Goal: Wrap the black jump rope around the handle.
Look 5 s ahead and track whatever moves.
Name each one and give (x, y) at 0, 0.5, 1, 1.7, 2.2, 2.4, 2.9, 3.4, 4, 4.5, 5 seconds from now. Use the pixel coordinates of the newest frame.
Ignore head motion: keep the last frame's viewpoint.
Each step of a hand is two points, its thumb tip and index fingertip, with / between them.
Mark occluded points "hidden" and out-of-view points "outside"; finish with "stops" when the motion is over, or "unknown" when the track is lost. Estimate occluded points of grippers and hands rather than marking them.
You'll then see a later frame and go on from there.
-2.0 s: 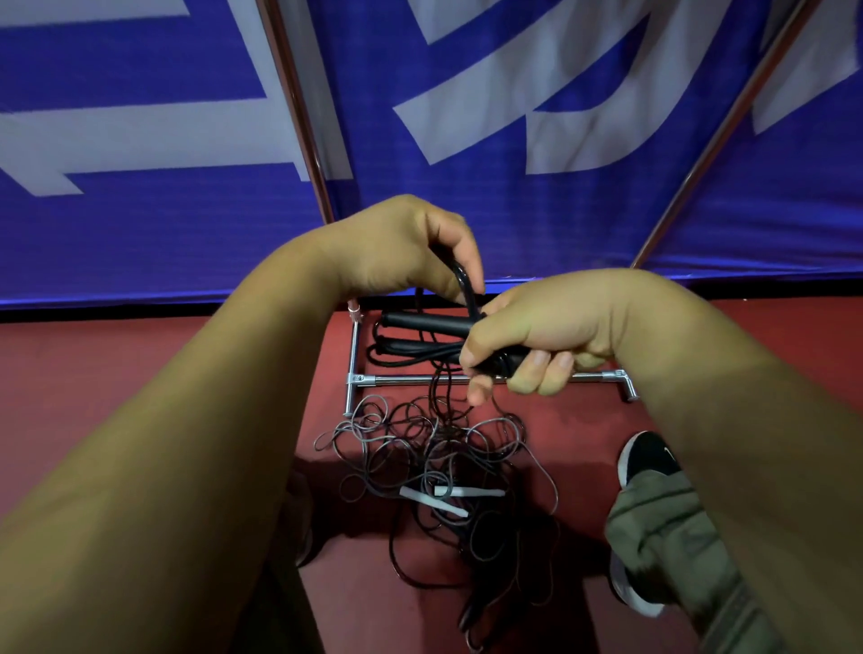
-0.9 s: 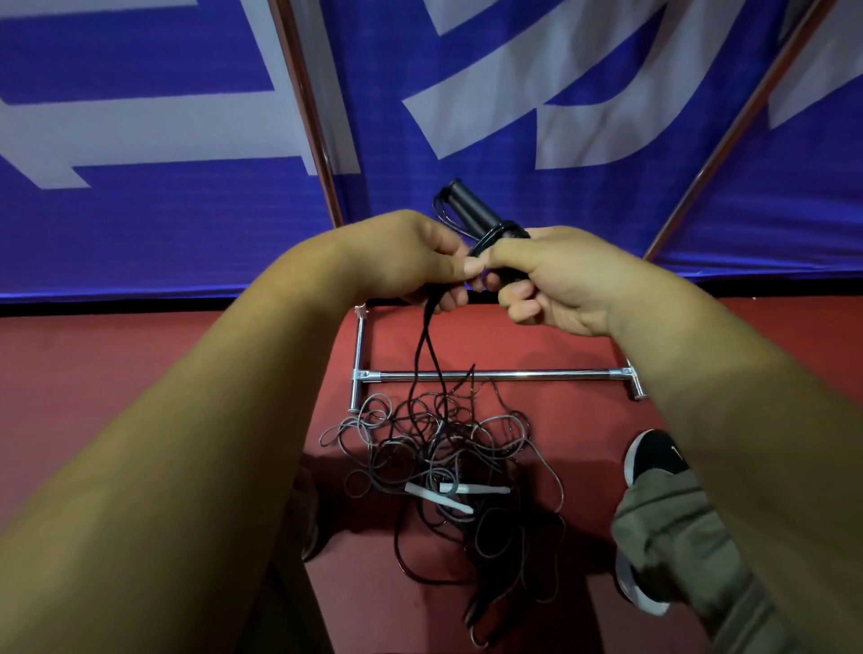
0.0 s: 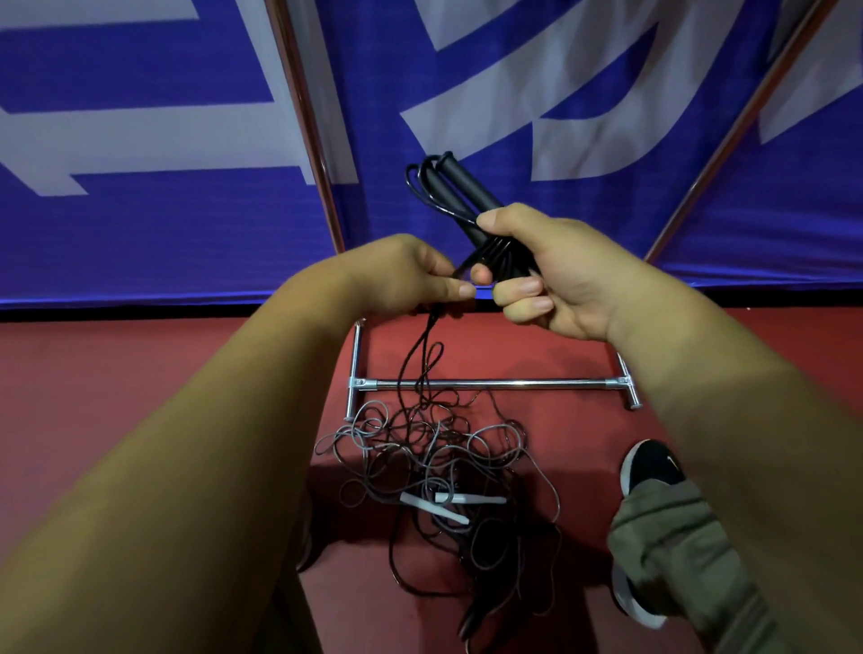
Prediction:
black jump rope: (485, 232) (465, 306) (489, 312) (493, 245) (506, 223) (495, 219) (485, 232) (487, 231) (506, 225) (496, 234) (478, 342)
left hand: (476, 289)/(455, 305) (450, 269)/(455, 258) (456, 294)/(479, 279) (481, 281)/(470, 285) (497, 223)/(485, 267) (461, 156)/(476, 206) (463, 166)/(477, 191) (466, 161)/(465, 205) (463, 272)/(471, 283) (465, 292)/(461, 316) (458, 294)/(473, 282)
right hand: (481, 224)/(484, 245) (466, 321)/(437, 327) (488, 323)/(495, 333) (488, 201)/(481, 255) (495, 200)/(491, 227) (488, 204)/(481, 226) (482, 208)/(459, 239) (477, 209)/(470, 238) (495, 210)/(501, 235) (493, 241)/(497, 247) (472, 347)/(463, 356)

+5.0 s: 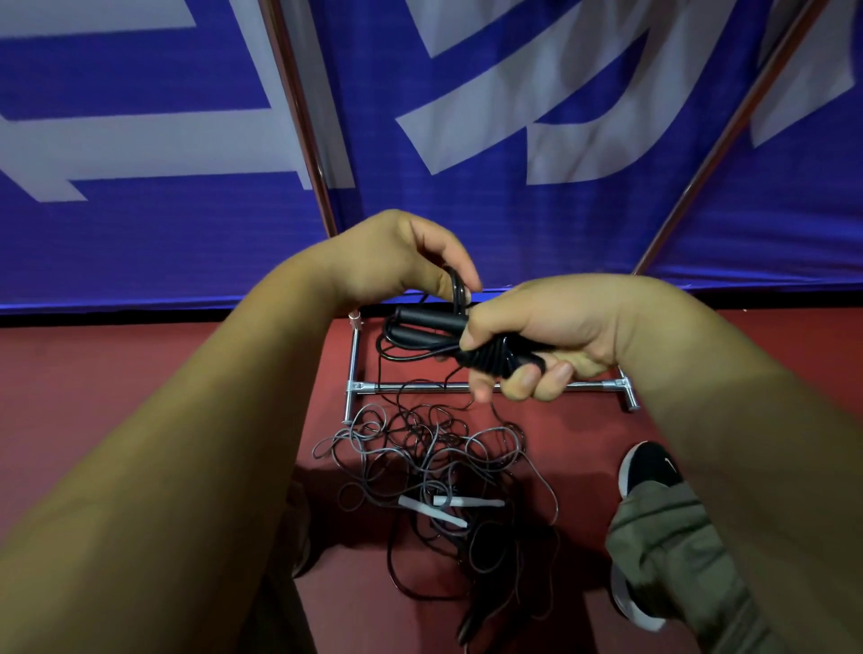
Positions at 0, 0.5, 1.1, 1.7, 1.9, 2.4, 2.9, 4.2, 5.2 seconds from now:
black jump rope: (472, 344) (484, 309) (509, 231) (488, 239) (490, 234) (484, 256) (471, 366) (514, 233) (484, 268)
left hand: (452, 297)/(467, 285) (461, 301)/(485, 280) (483, 230)/(488, 267) (473, 271)/(457, 299) (477, 267)/(464, 295) (446, 277)/(455, 289) (447, 290)/(471, 287) (465, 245)/(458, 279) (466, 186)/(452, 224)
right hand: (466, 349)/(458, 358) (483, 317)/(485, 324) (503, 189)/(488, 231) (476, 222)/(479, 251) (478, 222)/(483, 247) (465, 248)/(452, 270) (452, 367)/(456, 374) (508, 210)/(501, 229) (470, 231)/(448, 279)

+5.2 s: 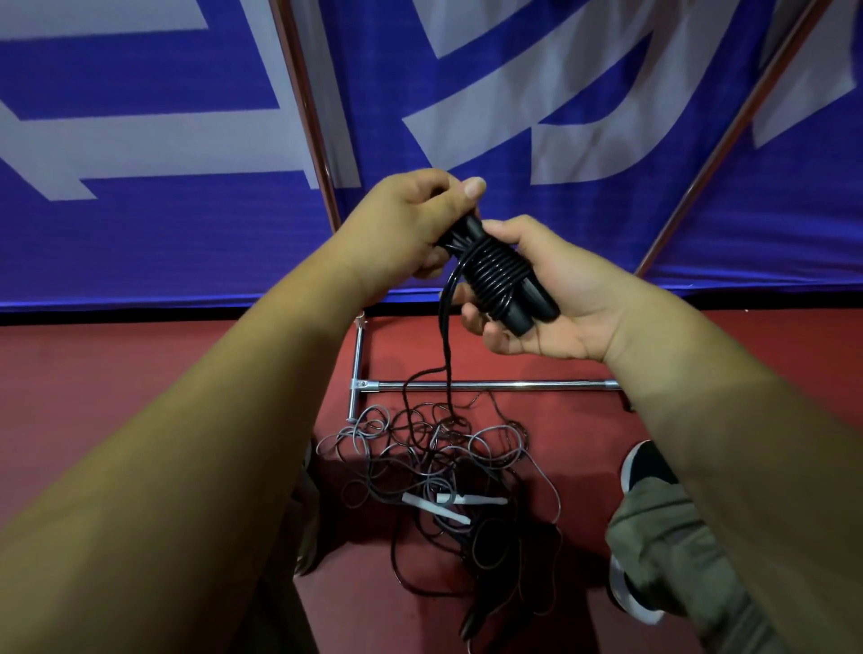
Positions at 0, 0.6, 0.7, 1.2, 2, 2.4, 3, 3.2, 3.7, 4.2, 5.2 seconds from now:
black jump rope: (491, 264) (513, 247) (519, 245) (525, 240) (499, 290) (499, 360) (511, 264) (518, 261) (509, 267) (486, 336) (499, 277)
left hand: (474, 184)/(459, 222) (453, 185)/(474, 291) (483, 223)/(499, 313) (482, 290)/(487, 299) (460, 280)/(465, 280) (466, 304)/(487, 292) (464, 245)/(467, 273) (471, 216)/(486, 252) (468, 284)/(469, 288) (458, 283)/(471, 278) (478, 279)/(467, 281)
right hand: (478, 228)/(456, 275) (496, 220)/(494, 250) (503, 219)/(502, 247) (508, 212)/(508, 243) (477, 274)/(460, 315) (462, 360)/(482, 372) (506, 209)/(489, 262) (514, 205)/(485, 251) (496, 229)/(488, 264) (453, 310)/(451, 357) (488, 220)/(477, 262)

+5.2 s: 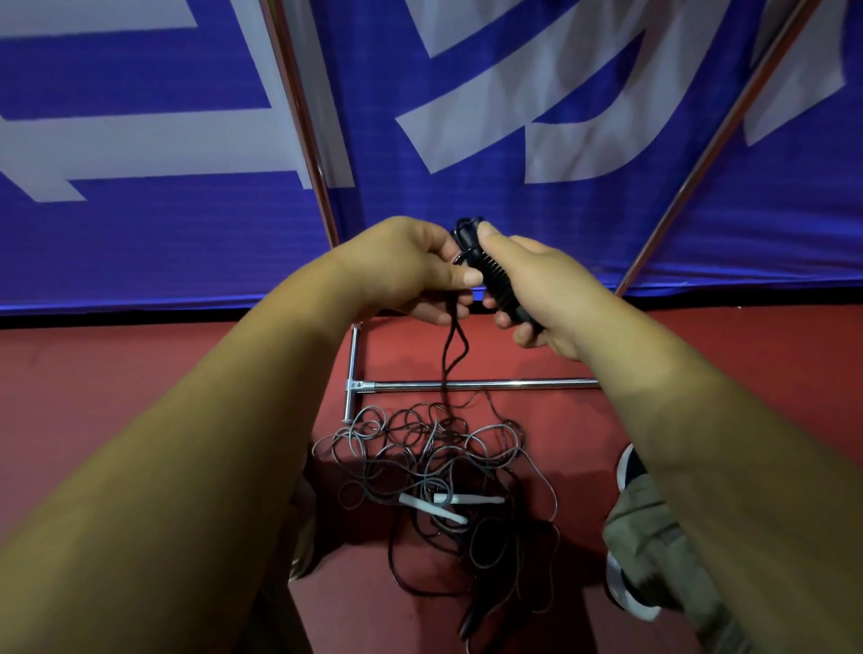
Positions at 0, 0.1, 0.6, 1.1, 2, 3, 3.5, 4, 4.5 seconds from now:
black jump rope: (494, 276) (496, 271) (509, 264) (496, 283) (511, 316) (504, 286) (495, 322) (492, 364) (506, 322)
left hand: (473, 279)/(462, 281) (476, 260)/(467, 275) (468, 272)/(474, 284) (457, 287)/(462, 307) (449, 298)/(461, 277) (447, 282)/(448, 305) (431, 294)/(435, 306) (456, 297)/(481, 291) (455, 302)/(454, 286)
right hand: (482, 220)/(472, 262) (481, 216)/(473, 257) (490, 215)/(486, 244) (466, 240)/(462, 284) (479, 284)/(486, 301) (476, 228)/(465, 283) (455, 272)/(433, 337) (435, 334)/(456, 385) (466, 286)/(475, 301)

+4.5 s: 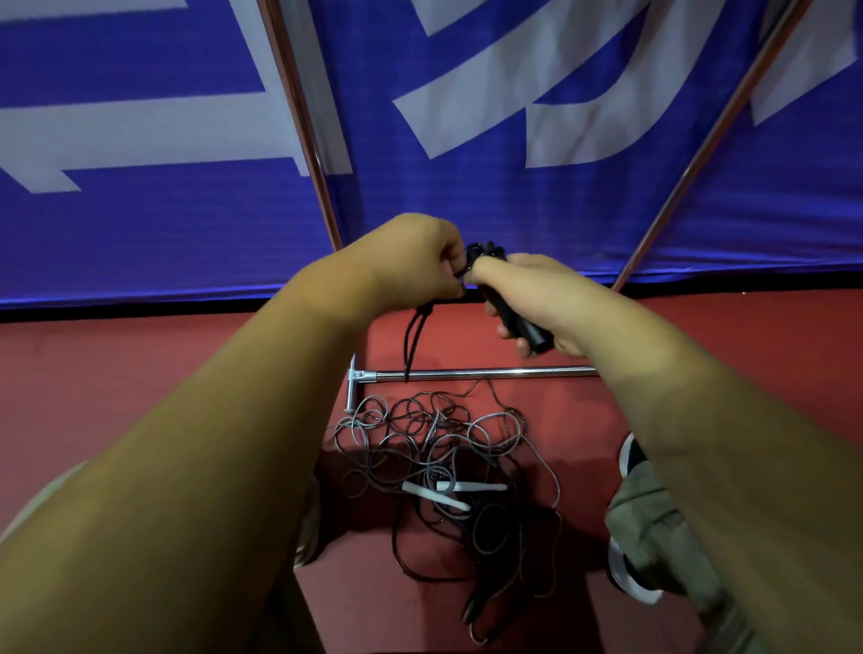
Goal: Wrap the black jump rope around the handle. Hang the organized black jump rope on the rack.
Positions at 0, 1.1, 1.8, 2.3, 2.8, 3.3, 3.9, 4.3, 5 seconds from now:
black jump rope: (507, 307) (509, 268) (511, 266) (503, 320) (492, 332) (495, 292) (488, 297) (483, 296) (491, 289)
left hand: (456, 288)/(454, 271) (475, 279)/(476, 269) (450, 280)/(454, 304) (441, 287)/(461, 290) (453, 272)/(485, 266) (445, 236)/(462, 175) (465, 238)/(467, 232) (453, 247)/(437, 239) (464, 218)/(474, 224)
right hand: (466, 271)/(476, 287) (501, 215)/(478, 257) (493, 208)/(478, 252) (456, 272)/(450, 344) (451, 290)/(449, 325) (490, 206)/(454, 276) (485, 218)/(443, 279) (473, 226)/(440, 278) (497, 217)/(446, 264)

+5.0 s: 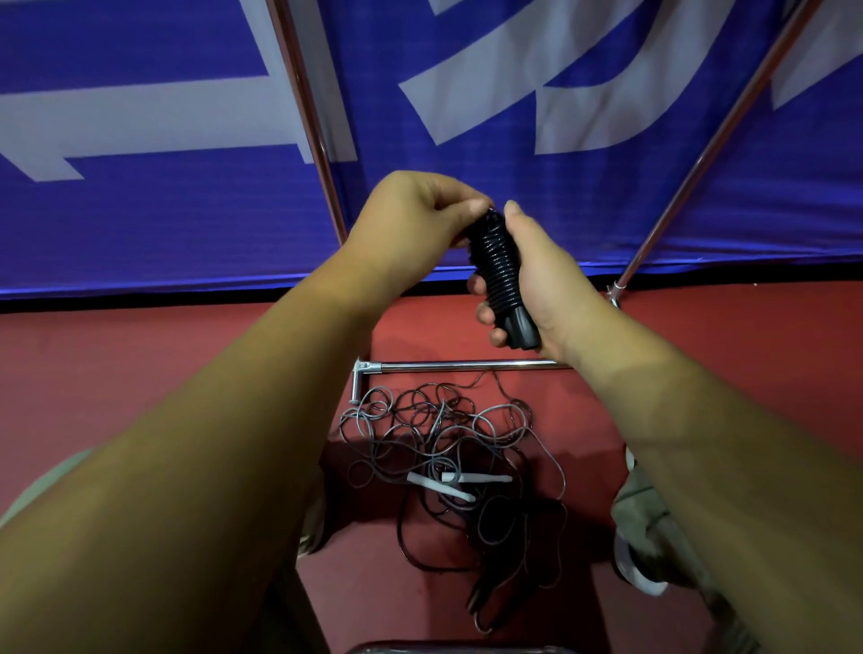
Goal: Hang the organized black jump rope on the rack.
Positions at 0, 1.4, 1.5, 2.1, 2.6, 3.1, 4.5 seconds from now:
black jump rope: (500, 278) (522, 264) (521, 262) (504, 290) (502, 277) (515, 259) (492, 317)
left hand: (472, 205)/(483, 211) (475, 224)/(483, 196) (479, 217)/(481, 192) (459, 240)/(456, 221) (458, 221)/(460, 211) (474, 212)/(493, 210) (478, 190)/(495, 177)
right hand: (507, 203)/(454, 252) (525, 181)/(480, 240) (531, 177)/(480, 235) (492, 214)/(461, 270) (486, 202)/(477, 235) (497, 269)/(517, 250) (468, 267)/(472, 234)

